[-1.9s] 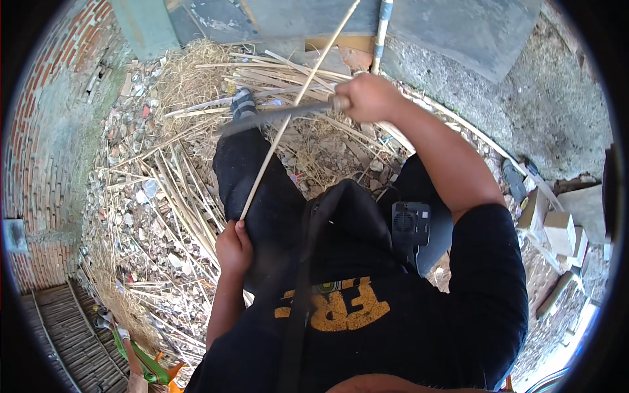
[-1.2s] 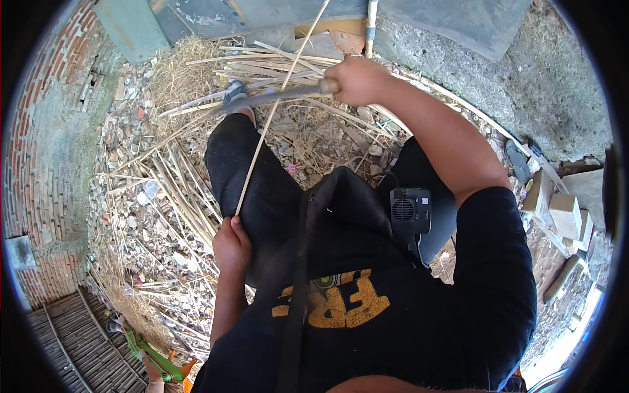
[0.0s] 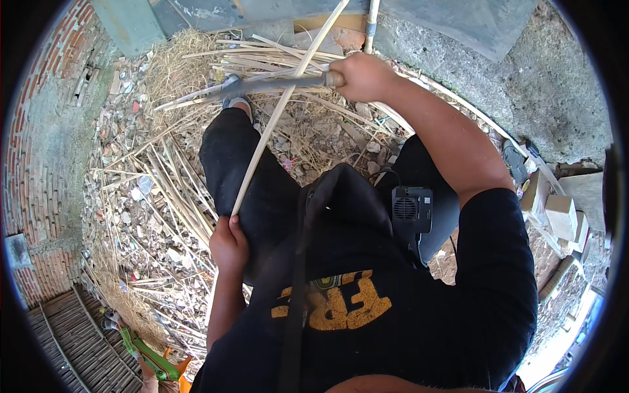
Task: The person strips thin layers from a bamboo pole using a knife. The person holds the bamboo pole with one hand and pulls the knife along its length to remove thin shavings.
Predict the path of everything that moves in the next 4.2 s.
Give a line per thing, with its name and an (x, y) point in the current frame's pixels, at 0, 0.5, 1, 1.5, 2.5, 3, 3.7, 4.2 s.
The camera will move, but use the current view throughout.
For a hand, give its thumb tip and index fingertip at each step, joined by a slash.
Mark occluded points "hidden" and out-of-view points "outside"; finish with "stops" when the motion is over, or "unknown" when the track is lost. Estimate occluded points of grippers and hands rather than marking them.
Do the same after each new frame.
machete with wooden handle: (280, 84) (279, 83) (297, 49) (315, 37) (290, 51) (272, 86) (306, 32) (288, 70)
right hand: (344, 84)/(340, 79) (341, 80)/(335, 72) (351, 66)/(348, 61) (359, 68)/(361, 60) (352, 66)/(348, 61) (332, 89)/(331, 80) (351, 60)/(348, 54) (350, 79)/(347, 73)

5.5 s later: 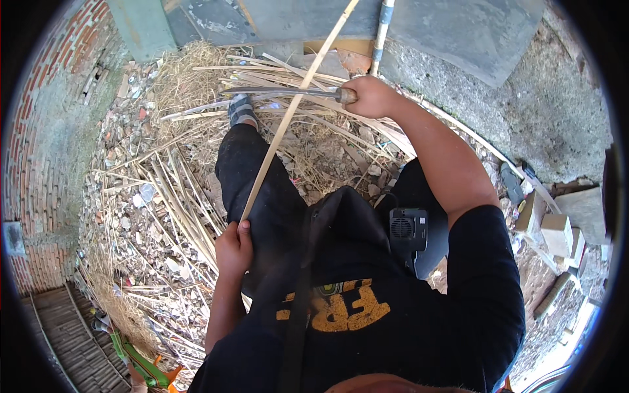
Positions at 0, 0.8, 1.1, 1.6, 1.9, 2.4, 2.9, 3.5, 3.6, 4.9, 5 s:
long thin bamboo strip: (276, 140) (253, 201) (257, 195) (264, 171) (221, 133) (180, 116) (187, 115) (250, 79) (260, 81) (268, 133) (266, 133)
machete with wooden handle: (293, 91) (307, 87) (302, 93) (332, 31) (358, 10) (346, 12) (343, 16) (338, 19) (336, 20) (288, 95) (288, 92)
left hand: (246, 221)/(241, 237) (215, 280)/(200, 276) (181, 305)/(172, 301) (198, 302)/(193, 305) (206, 292)/(206, 297) (204, 259)/(207, 264) (199, 259)/(206, 260) (225, 246)/(231, 252) (228, 244)/(233, 252) (236, 254)/(234, 252) (237, 245)/(230, 240)
right hand: (347, 107)/(346, 98) (350, 108)/(350, 95) (355, 105)/(354, 90) (358, 83)/(363, 77) (366, 66)/(376, 68) (362, 69)/(366, 68) (362, 71)/(367, 69) (362, 75)/(367, 71) (361, 75)/(365, 70) (343, 108)/(340, 94) (342, 107)/(340, 94)

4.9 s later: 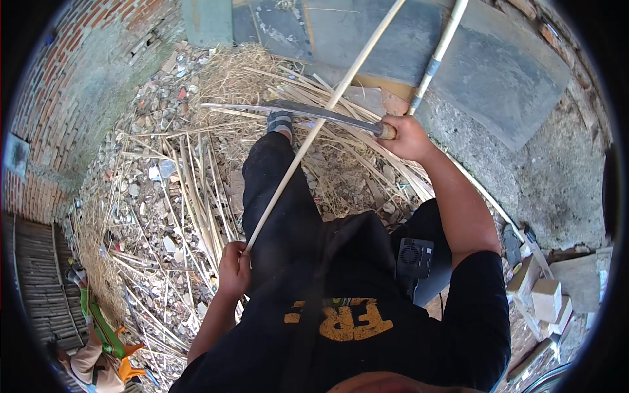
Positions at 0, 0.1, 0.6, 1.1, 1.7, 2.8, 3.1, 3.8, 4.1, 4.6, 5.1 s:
long thin bamboo strip: (306, 146) (305, 146) (299, 147) (319, 161) (312, 162) (311, 157) (312, 158) (306, 180) (311, 169) (310, 167) (309, 164)
machete with wooden handle: (334, 117) (334, 114) (328, 119) (325, 121) (323, 129) (335, 120) (338, 117) (326, 161) (343, 131) (345, 122) (341, 120)
left hand: (246, 249)/(243, 247) (250, 240)/(243, 234) (247, 243)/(245, 247) (244, 260)/(243, 256) (249, 244)/(248, 249) (251, 244)/(245, 250) (251, 245)/(244, 254) (258, 243)/(250, 247) stops
right hand: (378, 140)/(379, 128) (378, 140)/(378, 128) (374, 141)/(377, 131) (374, 141)/(374, 130) (382, 140)/(382, 131) (386, 141)/(385, 133) (390, 138)/(390, 131) (382, 163)/(381, 152) (391, 146)/(392, 136) stops

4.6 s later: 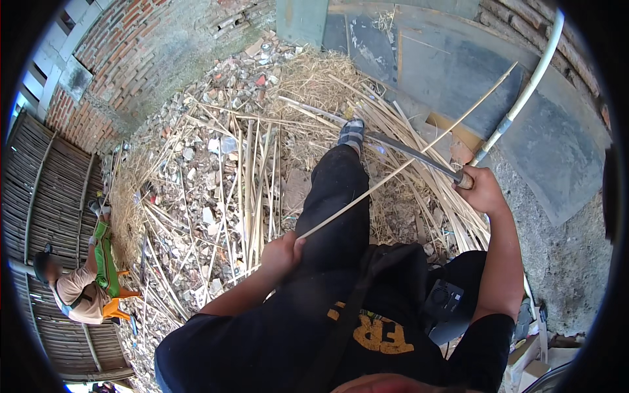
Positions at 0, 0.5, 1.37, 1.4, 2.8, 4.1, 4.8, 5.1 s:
long thin bamboo strip: (374, 188) (375, 185) (375, 176) (374, 176) (378, 197) (371, 202) (379, 197) (393, 185)
left hand: (302, 240)/(293, 241) (302, 239)/(292, 241) (288, 244)/(280, 246) (288, 244)/(280, 246) (292, 236)/(294, 232) (300, 235)/(300, 227) (299, 233)/(301, 229) (295, 227)/(293, 232)
right hand: (457, 188)/(461, 180) (454, 188)/(458, 180) (454, 187)/(458, 176) (454, 186)/(458, 175) (452, 186)/(453, 170) (454, 182)/(460, 173) (454, 184)/(454, 166) (449, 185)/(455, 176)

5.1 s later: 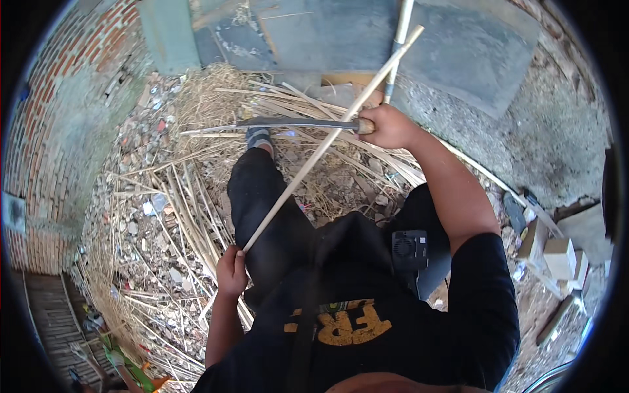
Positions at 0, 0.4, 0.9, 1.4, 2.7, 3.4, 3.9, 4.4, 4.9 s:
long thin bamboo strip: (308, 166) (279, 164) (283, 172) (282, 179) (282, 178) (280, 182) stops
machete with wooden handle: (309, 123) (297, 155) (304, 150) (306, 145) stops
right hand: (360, 138)/(362, 126) (353, 154)/(350, 142) (354, 153)/(356, 141) (357, 150)/(358, 138) (351, 152)/(354, 142) stops

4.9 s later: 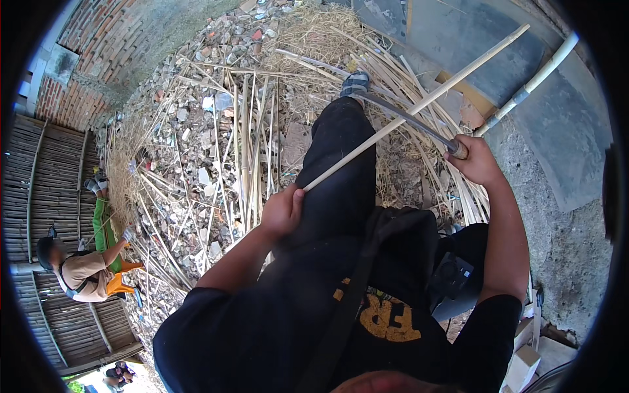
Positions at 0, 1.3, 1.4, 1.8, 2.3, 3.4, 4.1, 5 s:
long thin bamboo strip: (369, 143) (368, 145) (368, 144) (369, 152) (375, 141) (378, 142) stops
machete with wooden handle: (412, 120) (414, 121) (414, 119) (406, 129) (399, 115) (398, 112) (408, 111) (407, 109)
right hand: (447, 156)/(452, 148) (449, 156)/(455, 144) (449, 153)/(455, 139) (451, 156)/(455, 145) (445, 153)/(446, 141) (443, 151)/(443, 139) (449, 147)/(451, 140) (453, 146)/(452, 138)

